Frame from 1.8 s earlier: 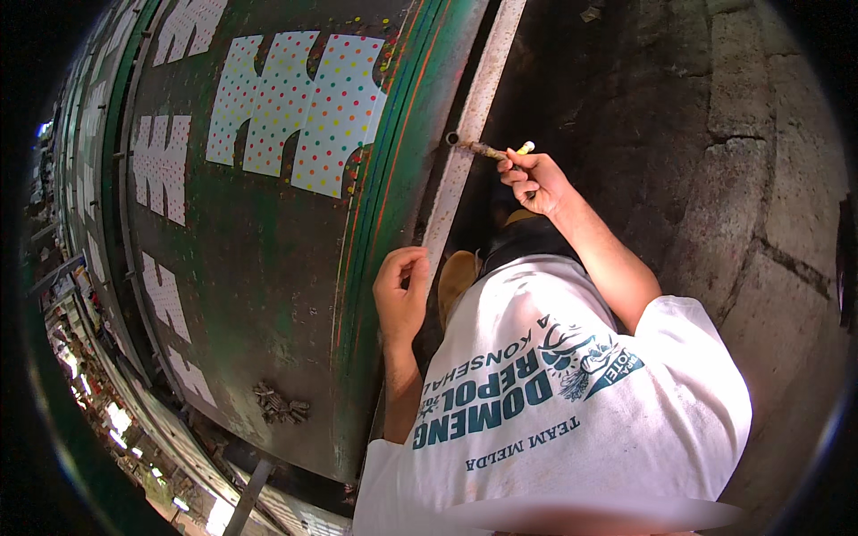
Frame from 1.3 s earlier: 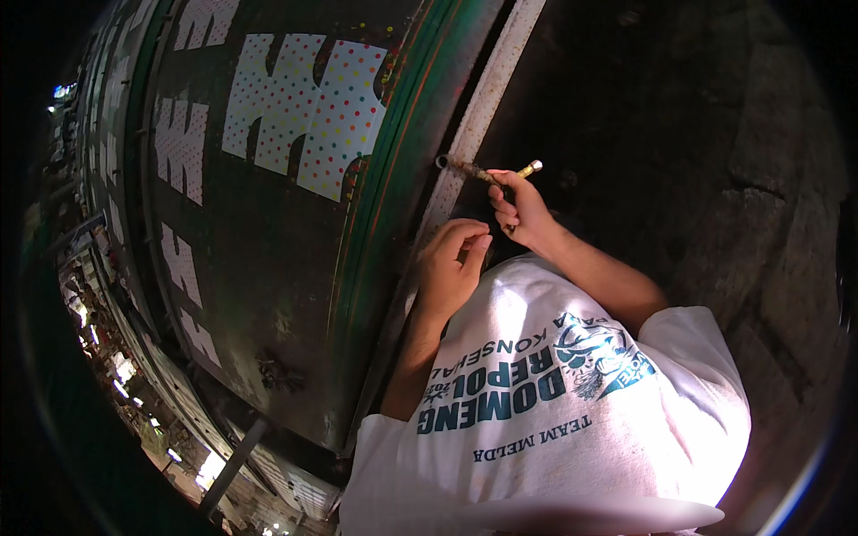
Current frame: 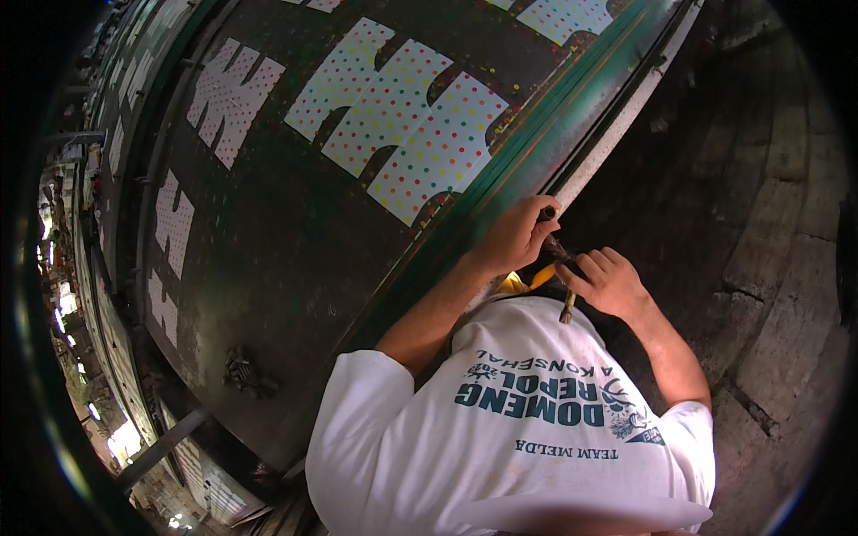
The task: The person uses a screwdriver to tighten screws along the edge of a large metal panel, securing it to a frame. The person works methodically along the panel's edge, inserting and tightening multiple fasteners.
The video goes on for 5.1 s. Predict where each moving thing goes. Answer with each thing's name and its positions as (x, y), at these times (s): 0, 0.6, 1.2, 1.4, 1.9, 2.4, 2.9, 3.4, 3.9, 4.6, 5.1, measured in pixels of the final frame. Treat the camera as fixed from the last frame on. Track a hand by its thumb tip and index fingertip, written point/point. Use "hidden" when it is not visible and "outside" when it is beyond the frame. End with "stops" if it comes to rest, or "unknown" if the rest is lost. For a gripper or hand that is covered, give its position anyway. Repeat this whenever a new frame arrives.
T-handle socket wrench: (566, 272) (576, 258) (661, 154) (676, 115) (666, 103) (662, 107) (672, 103) (680, 116) (689, 117) (688, 109) (696, 109)
bunch of metal rail stoppers: (547, 213) (514, 191) (485, 173) (562, 131) (621, 83) hidden hidden hidden (589, 58) (409, 25) (364, 15)
left hand: (548, 226)/(549, 208) (452, 141)/(469, 147) (501, 172)/(490, 158) (586, 134)/(564, 109) (637, 82)/(625, 71) (648, 78)/(645, 61) (642, 80)/(645, 65) (650, 67)/(651, 56) (582, 38)/(580, 41) (440, 13)/(403, 14) (390, 8)/(360, 14)
right hand: (578, 277)/(565, 266) (571, 253)/(569, 235) (660, 147)/(650, 146) (677, 108)/(673, 117) (664, 98)/(666, 104) (661, 101)/(650, 95) (661, 94)/(654, 91) (668, 110)/(668, 92) (677, 103)/(671, 107) (675, 98)/(673, 108) (684, 96)/(680, 105)

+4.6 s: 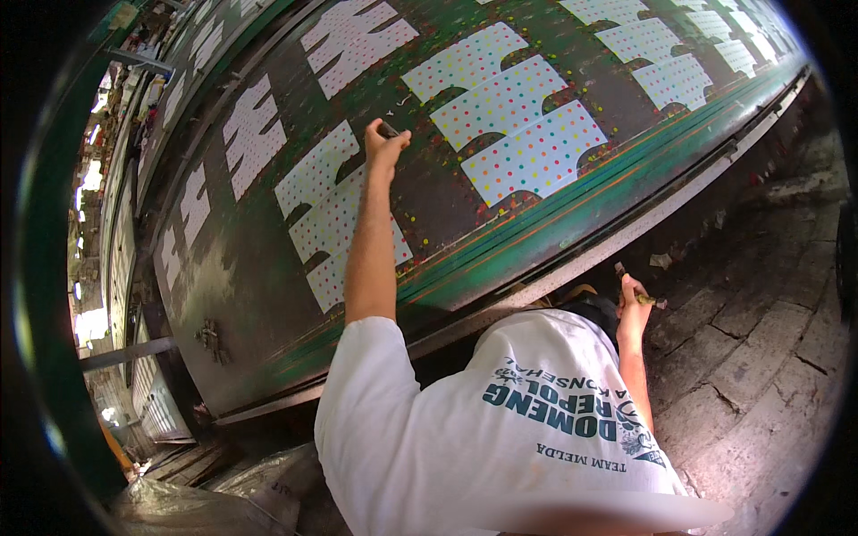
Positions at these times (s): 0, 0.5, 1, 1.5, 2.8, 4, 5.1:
T-handle socket wrench: (637, 291) (648, 293) (697, 250) (746, 203) (739, 209) (722, 191) (750, 180)
bunch of metal rail stoppers: (389, 131) (370, 97) (370, 117) (370, 144) (381, 142) (706, 154) (728, 104)
left hand: (415, 128)/(388, 117) (390, 98)/(367, 95) (388, 126)/(369, 121) (415, 181)/(370, 161) (395, 141)/(375, 136) (700, 137)/(701, 135) (723, 88)/(726, 92)
right hand: (627, 276)/(621, 284) (639, 277)/(633, 282) (691, 238)/(685, 240) (739, 194)/(733, 197) (735, 198)/(730, 201) (720, 179)/(726, 196) (745, 185)/(745, 159)

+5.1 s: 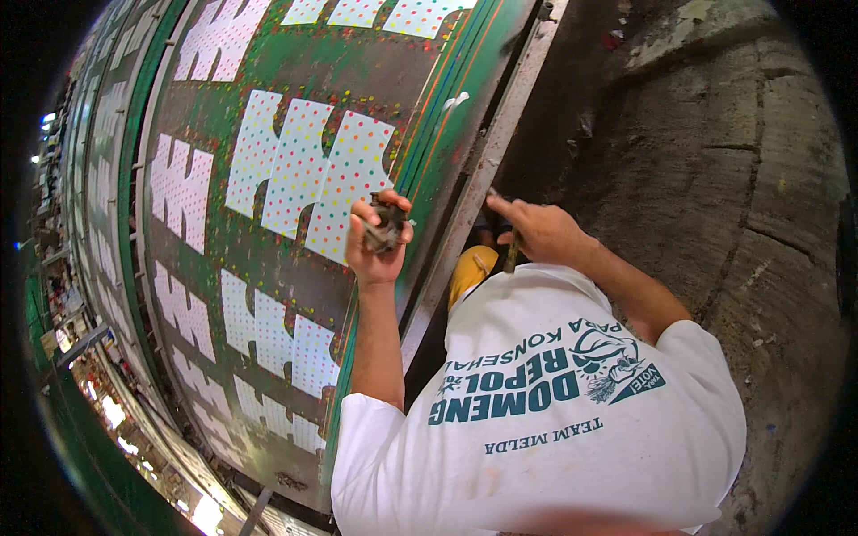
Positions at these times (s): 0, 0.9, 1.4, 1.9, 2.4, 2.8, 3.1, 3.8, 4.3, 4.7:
T-handle socket wrench: (511, 228) (582, 57) (566, 60) (567, 62) (608, 39) outside outside outside stops
bunch of metal rail stoppers: (385, 225) (490, 67) (512, 23) (506, 28) outside (512, 8) outside outside outside outside
left hand: (363, 212)/(378, 197) (514, 69)/(503, 60) (538, 31)/(538, 14) (527, 39)/(533, 25) outside outside outside outside outside outside
right hand: (506, 239)/(493, 201) (575, 49)/(583, 59) (555, 53)/(572, 60) (562, 65)/(546, 46) (592, 29)/(590, 27) outside outside outside outside outside

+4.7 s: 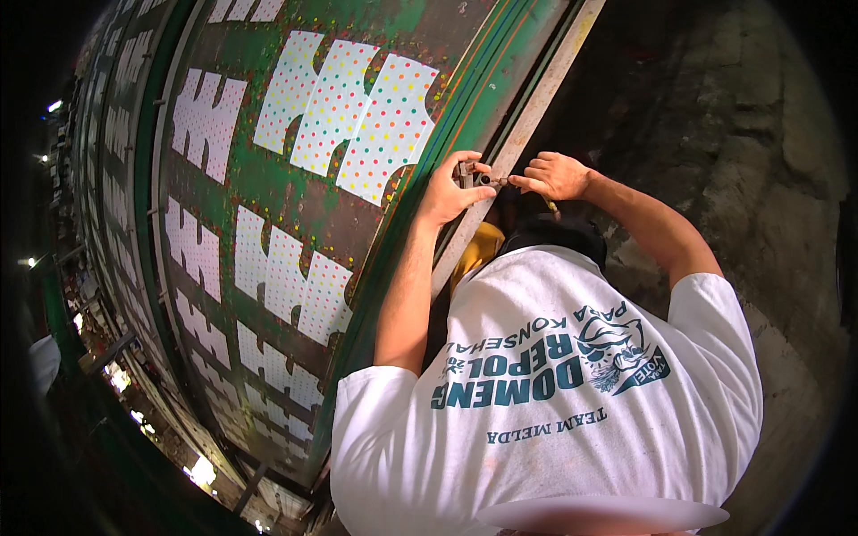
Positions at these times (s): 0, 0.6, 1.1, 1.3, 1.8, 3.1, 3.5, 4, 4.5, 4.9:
T-handle socket wrench: (534, 188) (559, 189) (605, 115) (619, 90) (658, 61) (642, 20) (626, 17) (616, 21) (621, 26) (641, 18)
bunch of metal rail stoppers: (468, 176) (449, 165) (440, 121) (454, 74) (384, 18) (414, 1) outside stops
left hand: (491, 189)/(479, 158) (427, 147)/(434, 135) (416, 108)/(424, 102) (456, 32)/(447, 38) (409, 7)/(378, 16) outside (536, 9)/outside outside (578, 6)/outside outside
right hand: (529, 189)/(513, 175) (550, 194)/(544, 177) (591, 109)/(595, 104) (608, 85)/(609, 82) (649, 53)/(646, 53) (632, 13)/(632, 18) (619, 12)/(632, 20) (608, 18)/(605, 20) (614, 25)/(602, 16) (631, 13)/(620, 3)

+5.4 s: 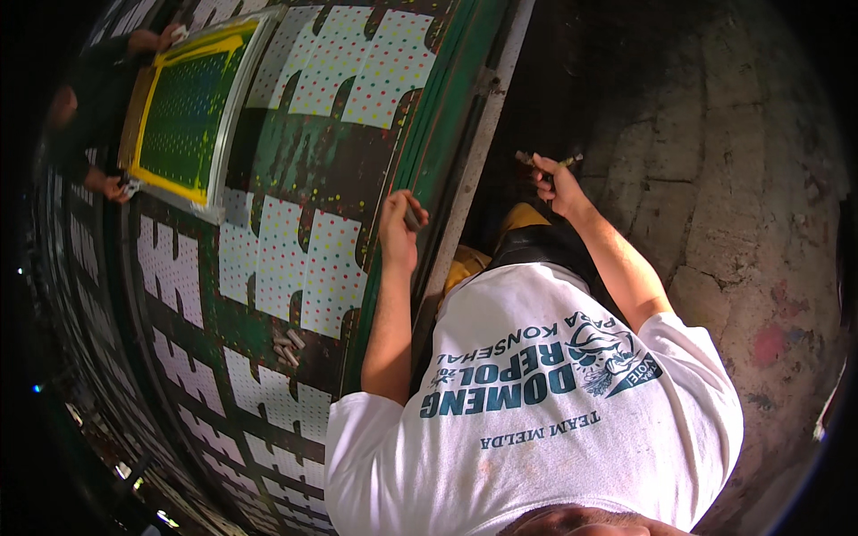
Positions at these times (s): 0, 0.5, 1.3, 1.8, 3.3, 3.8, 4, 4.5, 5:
T-handle socket wrench: (546, 166) (533, 109) (516, 112) (519, 121) (526, 120) (537, 107) (557, 90) (594, 51) outside
bunch of metal rail stoppers: (413, 217) (441, 142) (473, 101) (477, 105) (482, 87) (488, 82) (486, 67) (474, 57) outside
metal rail stopper: (488, 82) (488, 82) (484, 92) (487, 99) (492, 91) (496, 83) hidden hidden hidden
left hand: (397, 194)/(408, 191) (454, 141)/(453, 144) (483, 106)/(480, 95) (487, 111)/(487, 94) (497, 91)/(491, 87) (505, 85)/(491, 82) (501, 63)/(487, 65) (449, 39)/(460, 41) outside
right hand: (535, 155)/(537, 165) (519, 97)/(529, 112) (503, 116)/(499, 101) (515, 138)/(509, 126) (521, 108)/(518, 115) (525, 107)/(515, 96) (546, 89)/(534, 88) (593, 36)/(583, 39) outside

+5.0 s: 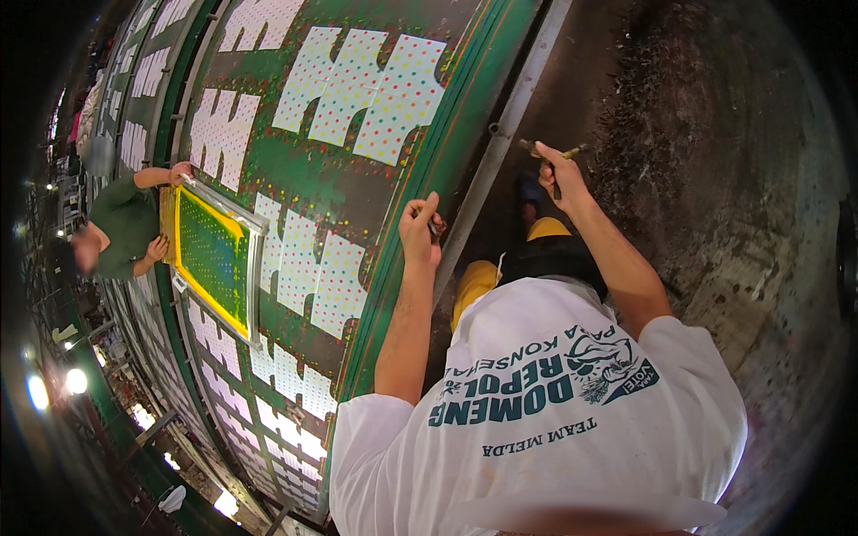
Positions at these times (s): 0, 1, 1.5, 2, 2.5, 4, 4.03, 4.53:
T-handle socket wrench: (552, 157) (522, 161) (520, 174) (564, 113) (602, 52) (591, 10) stops
bunch of metal rail stoppers: (433, 225) (470, 144) (477, 139) (454, 102) (489, 84) outside stops
left hand: (432, 194)/(426, 205) (486, 150)/(481, 138) (492, 145)/(489, 133) (432, 82)/(438, 75) (474, 67)/(475, 69) outside stops
right hand: (539, 144)/(537, 154) (516, 171)/(506, 151) (534, 190)/(529, 185) (551, 123)/(557, 89) (593, 47)/(587, 48) (582, 4)/(592, 8) (582, 4)/(591, 8) (595, 20)/(583, 11)

